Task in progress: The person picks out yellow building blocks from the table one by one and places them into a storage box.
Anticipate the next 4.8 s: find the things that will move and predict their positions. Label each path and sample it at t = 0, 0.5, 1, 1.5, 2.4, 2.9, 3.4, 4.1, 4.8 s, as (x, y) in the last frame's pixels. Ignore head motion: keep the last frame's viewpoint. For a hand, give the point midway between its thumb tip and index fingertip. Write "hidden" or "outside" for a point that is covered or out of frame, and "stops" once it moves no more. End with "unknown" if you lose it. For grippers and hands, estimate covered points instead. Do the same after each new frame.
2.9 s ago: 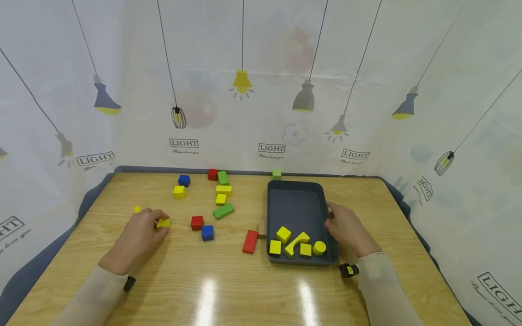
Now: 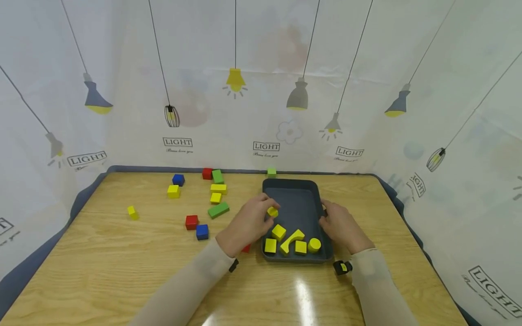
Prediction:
small yellow cube block: (272, 212) (269, 223) stops
small narrow yellow block: (132, 212) (132, 212) (132, 212) (132, 212) hidden hidden (141, 211) (146, 211) (160, 204)
left hand: (276, 213) (272, 210) (254, 200) (219, 194) (162, 201) (152, 208) (154, 208) (157, 207) (173, 202)

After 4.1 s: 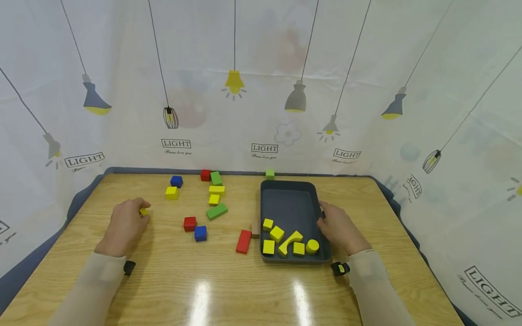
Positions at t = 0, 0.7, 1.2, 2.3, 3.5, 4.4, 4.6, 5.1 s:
small narrow yellow block: (144, 212) (159, 206) (181, 202) (251, 206) (266, 210) stops
left hand: (155, 208) (171, 203) (192, 203) (258, 206) (271, 209) (247, 197) (232, 191) (185, 188)

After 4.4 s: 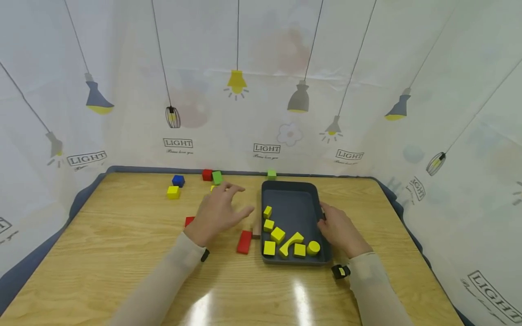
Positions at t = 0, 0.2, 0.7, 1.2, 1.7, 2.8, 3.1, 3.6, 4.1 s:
yellow cube block: (173, 192) (173, 192) (173, 192) (173, 192) (175, 195) (211, 189) (237, 197) (272, 211) (289, 218)
left hand: (249, 198) (234, 192) (187, 188) (184, 192) (183, 196) (217, 191) (241, 197) (274, 210) (290, 217)

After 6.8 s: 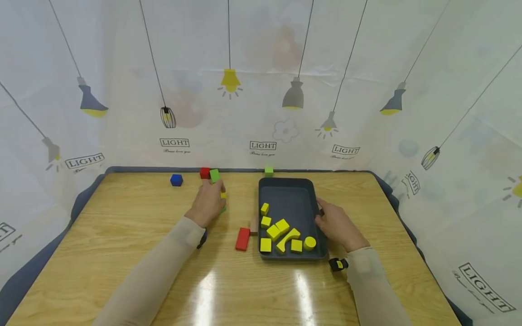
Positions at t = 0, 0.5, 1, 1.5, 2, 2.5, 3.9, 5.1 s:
long yellow rectangular block: hidden (225, 195) (228, 194) (235, 195) (254, 197) (279, 206) (311, 227) (311, 227)
left hand: (227, 194) (229, 195) (232, 194) (240, 194) (258, 197) (281, 205) (304, 219) (251, 198)

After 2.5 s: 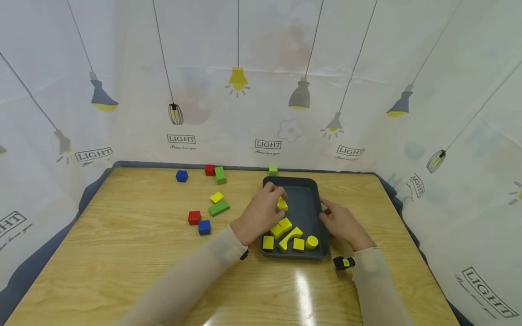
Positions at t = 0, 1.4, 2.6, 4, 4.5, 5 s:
long yellow rectangular block: (282, 205) (314, 227) stops
left hand: (285, 204) (307, 219) (255, 196) (224, 195) (224, 195) (228, 194)

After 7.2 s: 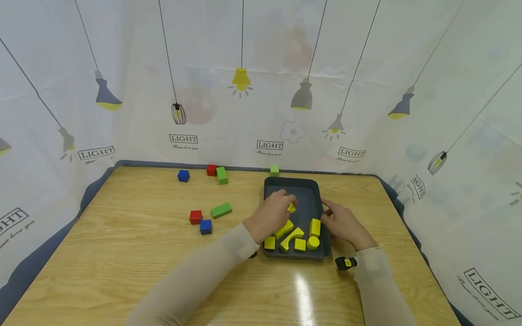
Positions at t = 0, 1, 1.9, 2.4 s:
yellow wedge block: (291, 208) (301, 218) stops
left hand: (292, 207) (299, 212) (286, 212) (260, 210)

